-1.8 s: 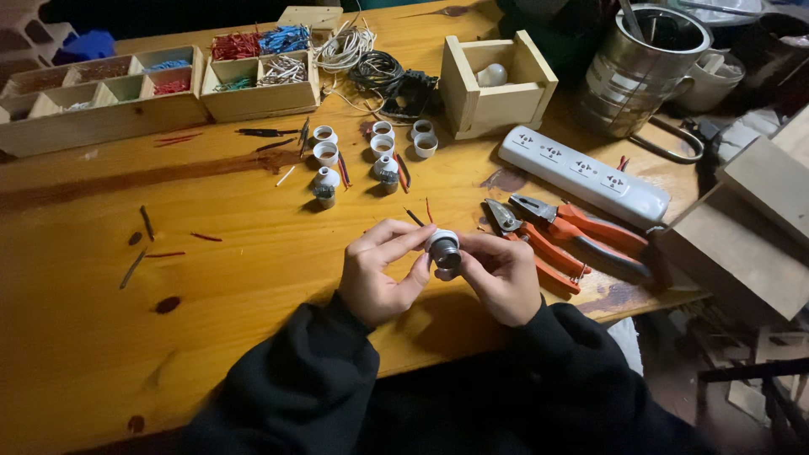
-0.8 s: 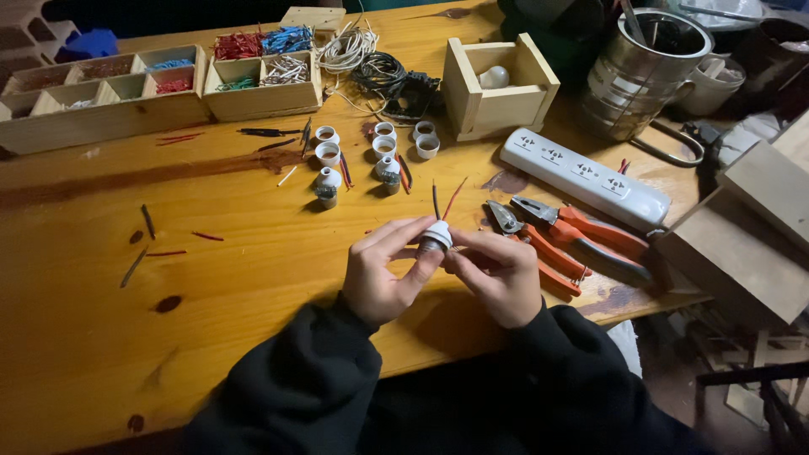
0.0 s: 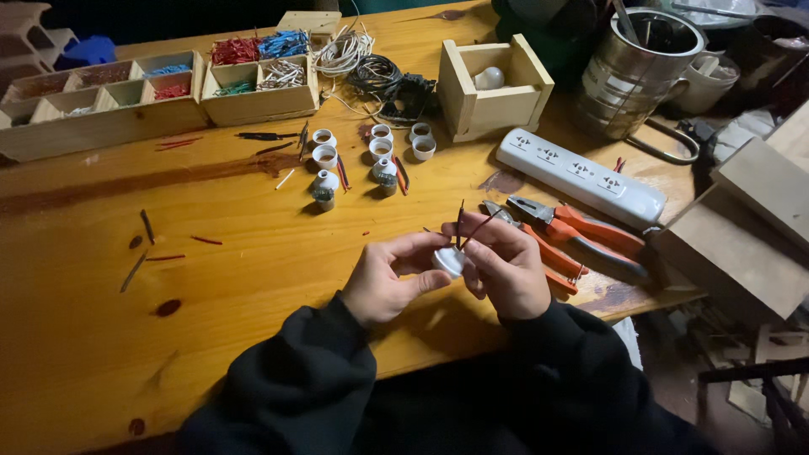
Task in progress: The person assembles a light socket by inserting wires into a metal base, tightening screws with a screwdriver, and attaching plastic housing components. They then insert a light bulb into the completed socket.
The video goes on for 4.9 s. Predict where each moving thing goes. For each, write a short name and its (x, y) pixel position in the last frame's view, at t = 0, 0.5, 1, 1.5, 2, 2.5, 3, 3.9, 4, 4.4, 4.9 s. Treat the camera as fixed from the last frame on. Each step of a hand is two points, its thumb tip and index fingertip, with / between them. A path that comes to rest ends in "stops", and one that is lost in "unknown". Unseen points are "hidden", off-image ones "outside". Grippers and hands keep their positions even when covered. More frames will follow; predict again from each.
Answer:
right hand: (469, 244)/(462, 219) (464, 250)/(465, 231) (456, 243)/(466, 233) (458, 243)/(462, 239) (467, 243)/(462, 227) (457, 243)/(461, 235) (459, 246)/(457, 242) (457, 258)/(462, 249) (458, 255)/(462, 246) (458, 251)/(461, 243) (458, 247)/(463, 234)

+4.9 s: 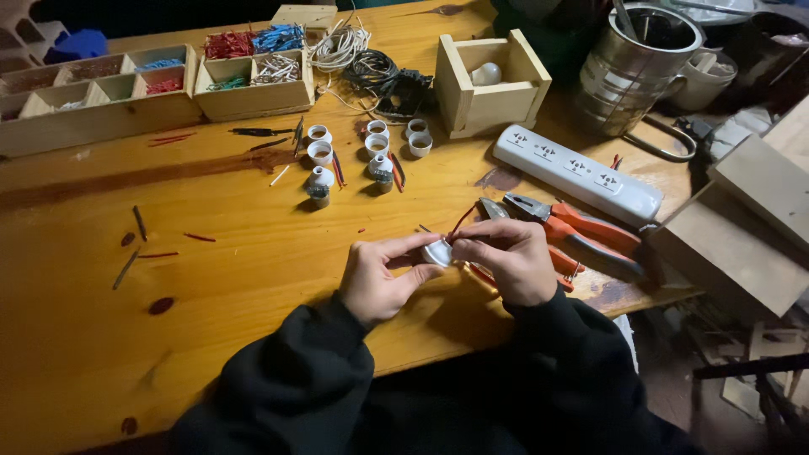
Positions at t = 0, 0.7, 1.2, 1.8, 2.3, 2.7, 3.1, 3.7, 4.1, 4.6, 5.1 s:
light socket with red and black wires: (437, 253) (428, 237) (436, 233) (432, 238) (432, 239) (433, 240) (436, 237) (402, 211) (390, 200) stops
white plastic socket sleeve: (420, 144) (420, 144) (420, 144) (420, 144) (420, 144) (420, 144) (420, 144) (420, 144) (418, 142) (415, 149) (459, 216)
left hand: (445, 267)/(442, 234) (434, 243)/(426, 218) (417, 241)/(424, 216) (414, 247)/(422, 223) (417, 248)/(422, 224) (415, 246)/(422, 227) (419, 238)/(423, 228) (407, 216)/(411, 213) (397, 205)/(392, 200) (396, 207)/(392, 199) (390, 206)/(396, 204)
right hand: (455, 242)/(461, 230) (428, 265)/(440, 223) (446, 254)/(448, 219) (441, 259)/(444, 223) (437, 259)/(443, 225) (440, 261)/(444, 226) (438, 263)/(444, 223) (472, 228)/(462, 197) (416, 158)/(415, 141) (416, 161)/(413, 150) (424, 229)/(442, 218)

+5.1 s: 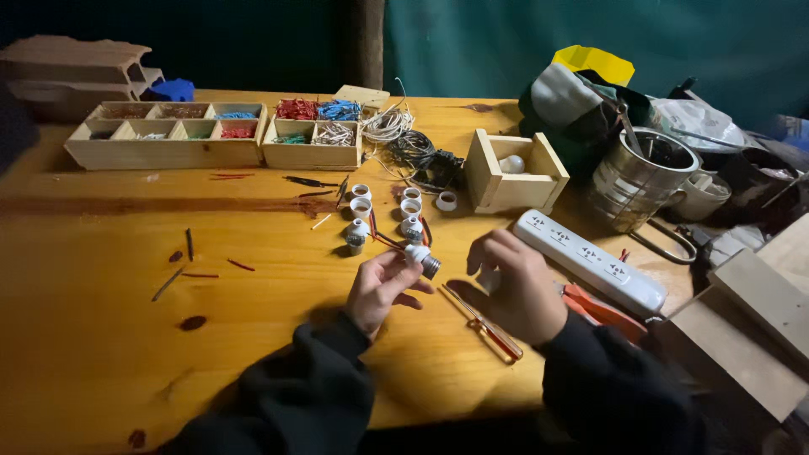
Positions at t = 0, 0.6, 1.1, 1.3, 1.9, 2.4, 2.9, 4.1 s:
light socket with red and black wires: (421, 259) (433, 276) stops
white plastic socket sleeve: (488, 278) (468, 292) stops
left hand: (424, 261)/(427, 261) (433, 268)/(434, 277) stops
right hand: (454, 285)/(473, 278) (437, 290)/(445, 273) stops

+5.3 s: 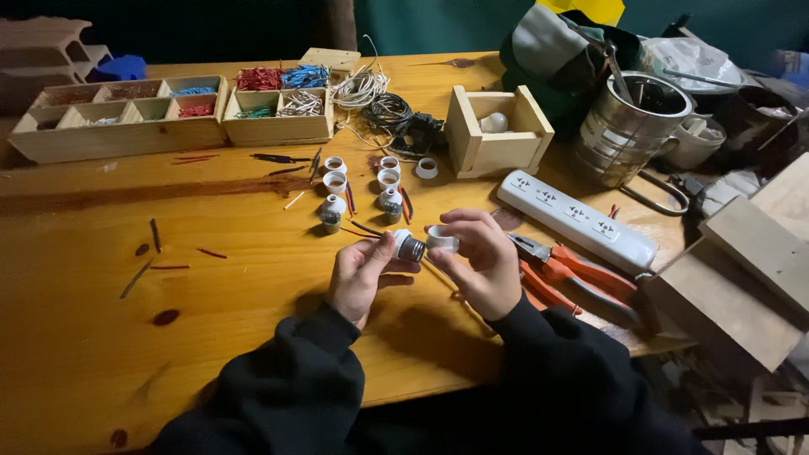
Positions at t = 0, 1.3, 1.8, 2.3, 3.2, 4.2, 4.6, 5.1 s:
white plastic socket sleeve: (441, 240) (423, 252) (424, 253) (424, 251) (428, 255) (426, 259) stops
left hand: (396, 231)/(406, 248) (415, 247)/(413, 252) (414, 251)/(413, 256) (413, 249)/(412, 252) (415, 251)/(414, 252) (411, 256)/(411, 252) (411, 260)/(411, 253) (421, 256)/(421, 267)
right hand: (431, 253)/(439, 232) (414, 265)/(431, 245) (419, 266)/(431, 245) (415, 265)/(431, 237) (418, 265)/(428, 242) (416, 272)/(424, 253) (422, 266)/(420, 258) (429, 251)/(429, 278)

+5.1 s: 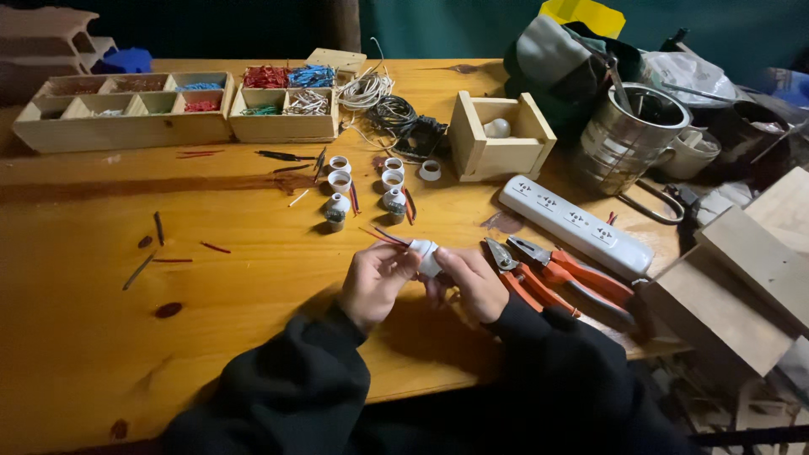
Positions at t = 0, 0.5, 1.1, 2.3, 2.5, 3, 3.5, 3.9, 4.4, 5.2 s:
light socket with red and black wires: (421, 254) (420, 251) (416, 245) (407, 245) (408, 245) (408, 244) (410, 243) (391, 229) stops
white plastic socket sleeve: (430, 262) (431, 258) (426, 251) (417, 248) (419, 248) (418, 247) (420, 245) (399, 230) (401, 234) (401, 237)
left hand: (426, 256)/(425, 267) (418, 255)/(419, 252) (410, 248)/(417, 254) (408, 244)/(409, 233) (409, 246)/(410, 234) (410, 244)/(414, 243) (415, 244)/(414, 242) (396, 227)/(393, 239) (395, 224)/(393, 244) (398, 233)/(395, 241)
right hand: (434, 251)/(433, 278) (421, 271)/(427, 254) (415, 259)/(416, 259) (424, 262)/(432, 241) (426, 264)/(432, 242) (429, 259)/(434, 240) (429, 260)/(434, 239) (433, 235)/(431, 222) (426, 183)/(434, 180) (433, 200)/(424, 161)

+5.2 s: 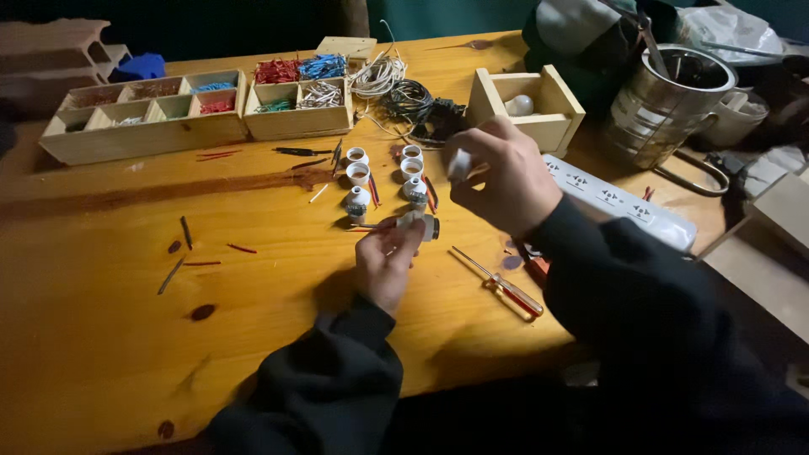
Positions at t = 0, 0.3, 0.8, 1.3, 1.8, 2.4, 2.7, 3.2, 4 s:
white plastic socket ring: (460, 166) (464, 201) (444, 221) (445, 231) (445, 236) (444, 239) (445, 238) (448, 237) (450, 234)
left hand: (422, 224)/(419, 232) (425, 223)/(424, 209) (421, 223)/(420, 210) (424, 222)/(422, 215) (421, 223)/(423, 225) (420, 220)/(423, 231) (411, 216)/(424, 231) (420, 221)/(427, 219) (423, 227)/(423, 216)
right hand: (456, 187)/(446, 147) (454, 210)/(467, 212) (440, 243)/(452, 221) (437, 246)/(438, 217) (440, 244)/(442, 223) (440, 241)/(439, 228) (445, 234)/(438, 231) (442, 240)/(445, 225) (443, 237)/(444, 223)

